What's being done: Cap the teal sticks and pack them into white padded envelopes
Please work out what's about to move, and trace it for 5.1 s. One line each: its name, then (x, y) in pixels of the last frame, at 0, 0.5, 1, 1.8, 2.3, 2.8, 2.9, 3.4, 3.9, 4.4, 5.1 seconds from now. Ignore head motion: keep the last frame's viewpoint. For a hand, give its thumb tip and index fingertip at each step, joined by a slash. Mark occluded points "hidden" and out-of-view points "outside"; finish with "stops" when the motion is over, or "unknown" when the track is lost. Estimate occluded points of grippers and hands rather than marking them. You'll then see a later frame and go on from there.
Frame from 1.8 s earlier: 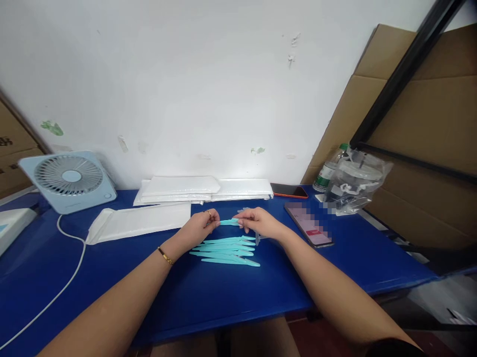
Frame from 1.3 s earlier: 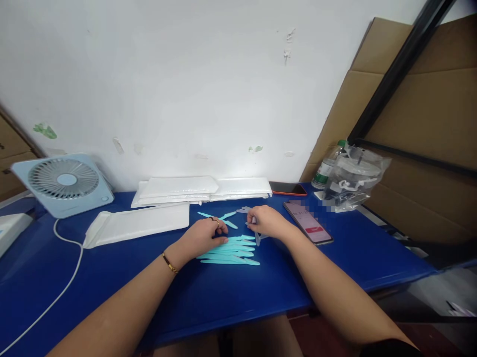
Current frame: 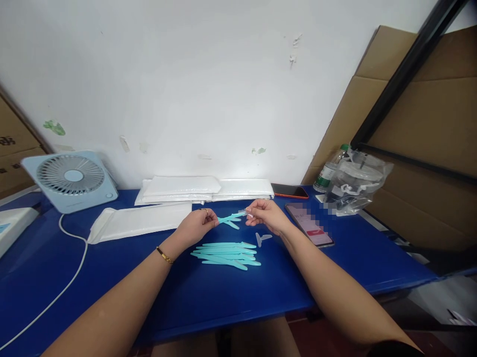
teal stick: hidden (227, 244) (229, 245) (228, 236) (227, 235) (224, 229) hidden hidden hidden hidden hidden
teal stick: hidden hidden hidden hidden hidden (222, 241) (226, 240) (229, 237) (229, 236) (228, 233) hidden
clear plastic cap: (259, 240) (258, 239) (251, 229) (254, 234) (253, 233) hidden hidden hidden hidden hidden hidden
clear plastic cap: (266, 237) (266, 237) (266, 237) (266, 237) (266, 237) (266, 237) (268, 235) (245, 235) (246, 233) hidden hidden
left hand: (219, 221)/(216, 225) (219, 225)/(219, 223) (225, 244)/(223, 245) (223, 239)/(218, 240) (222, 237)/(216, 239) (221, 232)/(219, 228) (223, 240)/(219, 237) (226, 241)/(221, 240) (226, 240)/(219, 241) (224, 234)/(221, 237) (227, 240)/(223, 243)
right hand: (247, 210)/(249, 212) (260, 238)/(254, 233) (257, 233)/(256, 231) (264, 237)/(263, 238) (261, 237)/(261, 237) (261, 228)/(260, 226) (271, 235)/(269, 232) (253, 239)/(252, 238) (255, 238)/(251, 237) (245, 233)/(239, 233) (257, 220)/(255, 221)

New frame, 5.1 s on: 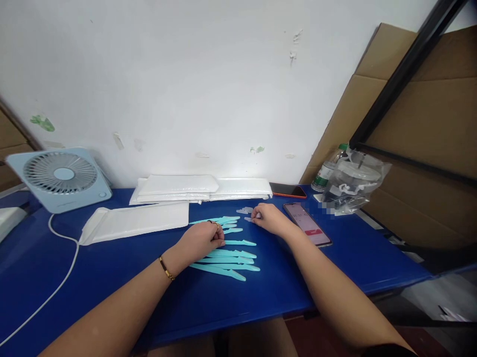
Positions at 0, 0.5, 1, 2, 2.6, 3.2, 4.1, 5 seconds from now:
teal stick: (233, 242) (223, 227) (221, 226) (221, 224) hidden hidden hidden hidden
teal stick: hidden hidden hidden (222, 252) (230, 248) (224, 220) (220, 221) hidden
teal stick: hidden hidden hidden hidden hidden (219, 251) (219, 251) (223, 224)
clear plastic cap: hidden hidden hidden hidden (262, 214) (248, 210) hidden hidden
left hand: (224, 241)/(221, 244) (214, 229)/(211, 233) (212, 226)/(209, 229) (212, 225)/(210, 227) (227, 251)/(220, 251) (220, 227)/(216, 229) (218, 227)/(215, 222) (215, 228)/(212, 232)
right hand: (254, 221)/(253, 221) (258, 225)/(254, 226) (256, 223)/(253, 225) (255, 211)/(252, 212) (266, 215)/(264, 212) (255, 213)/(257, 209) (257, 215)/(254, 213) (247, 222)/(248, 223)

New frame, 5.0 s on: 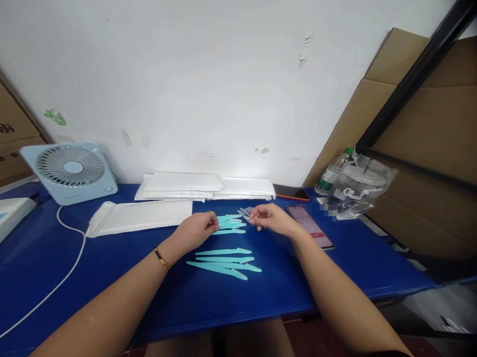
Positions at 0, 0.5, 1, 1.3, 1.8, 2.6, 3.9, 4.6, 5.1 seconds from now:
teal stick: hidden hidden hidden (225, 259) (225, 259) (225, 259) (228, 258) (224, 218) (225, 219)
clear plastic cap: hidden hidden hidden hidden hidden hidden hidden (254, 210) (241, 218)
left hand: (219, 226)/(216, 230) (220, 227)/(218, 229) (222, 225)/(218, 227) (220, 223)/(217, 225) (221, 221)/(217, 225) (228, 248)/(224, 249) (226, 251)/(225, 245) (217, 215)/(213, 225) (217, 215)/(209, 228)
right hand: (251, 222)/(251, 222) (244, 224)/(242, 223) (243, 225)/(242, 224) (247, 222)/(246, 221) (247, 220)/(246, 220) (249, 212)/(247, 213) (249, 214)/(240, 214) (258, 212)/(254, 212) (250, 218)/(246, 217)

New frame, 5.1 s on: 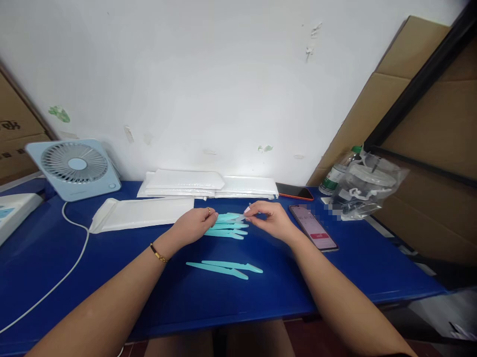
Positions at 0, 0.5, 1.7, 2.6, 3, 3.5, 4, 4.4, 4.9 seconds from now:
teal stick: (233, 265) (233, 265) (227, 215) hidden hidden hidden hidden hidden hidden
teal stick: (218, 269) (218, 269) (218, 269) (224, 270) (222, 221) (225, 215) hidden hidden hidden
left hand: (218, 214)/(209, 227) (222, 217)/(215, 229) (219, 218)/(216, 222) (223, 273)/(222, 265) (225, 223)/(222, 228) (222, 217)/(221, 226) (226, 229)/(224, 216) (222, 236)/(223, 223) (224, 235)/(225, 228)
right hand: (251, 217)/(247, 217) (247, 219)/(243, 217) (258, 214)/(258, 212) (253, 208)/(254, 207) (258, 211)/(252, 207) (248, 215)/(249, 211) (242, 227)/(241, 225) (237, 242)/(230, 217) (240, 236)/(235, 226)

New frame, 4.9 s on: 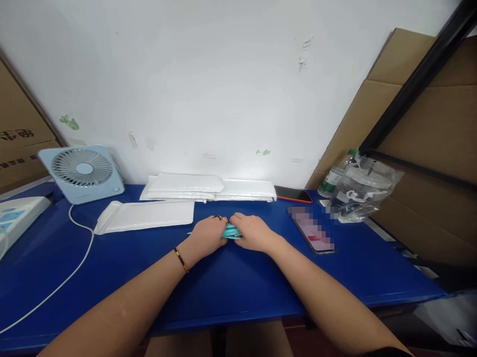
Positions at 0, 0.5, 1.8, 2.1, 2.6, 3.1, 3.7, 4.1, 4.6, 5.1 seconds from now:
bunch of teal sticks: (230, 231) (231, 223) (224, 230) (238, 221) (256, 215) (271, 236) (265, 245) (258, 256) (248, 270) (210, 312)
white padded envelope: (146, 216) (146, 216) (146, 216) (143, 213) (210, 267) (216, 250) (219, 253) (202, 262) (194, 254) (215, 257)
left hand: (223, 236)/(224, 230) (223, 233)/(224, 225) (211, 229)/(211, 217) (181, 222)/(185, 220) (158, 280)/(175, 288) (212, 263)/(216, 228) (234, 262)/(234, 233) (234, 250)/(232, 244) (235, 263)/(233, 236) (195, 267)/(223, 251)
right hand: (238, 237)/(233, 228) (250, 201)/(238, 195) (237, 231)/(239, 230) (246, 223)/(249, 223) (256, 214)/(260, 214) (280, 231)/(280, 227) (257, 232)/(242, 220) (250, 249)/(236, 220) (240, 234)/(230, 225) (250, 279)/(237, 261)

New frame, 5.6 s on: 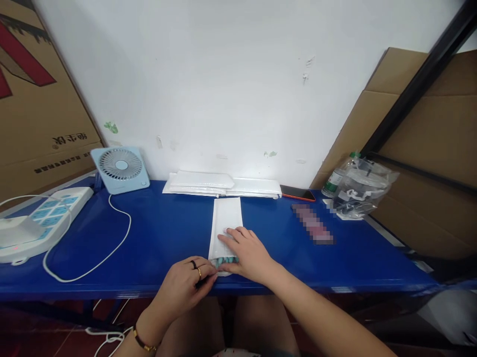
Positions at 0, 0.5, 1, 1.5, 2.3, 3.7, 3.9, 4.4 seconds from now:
white padded envelope: (227, 235) (226, 235) (227, 235) (226, 234) (227, 224) (250, 178) stops
left hand: (214, 275)/(219, 276) (210, 278)/(214, 276) (208, 278)/(211, 279) (209, 278)/(212, 278) (217, 243)/(216, 246) (204, 216)/(206, 216) (204, 217)/(206, 216) (208, 217)/(210, 213)
right hand: (221, 267)/(219, 237) (217, 265)/(217, 237) (230, 267)/(224, 236) (234, 257)/(225, 238) (241, 244)/(239, 243) (270, 177)/(272, 177) (256, 175)/(259, 168) (231, 172)/(226, 171)

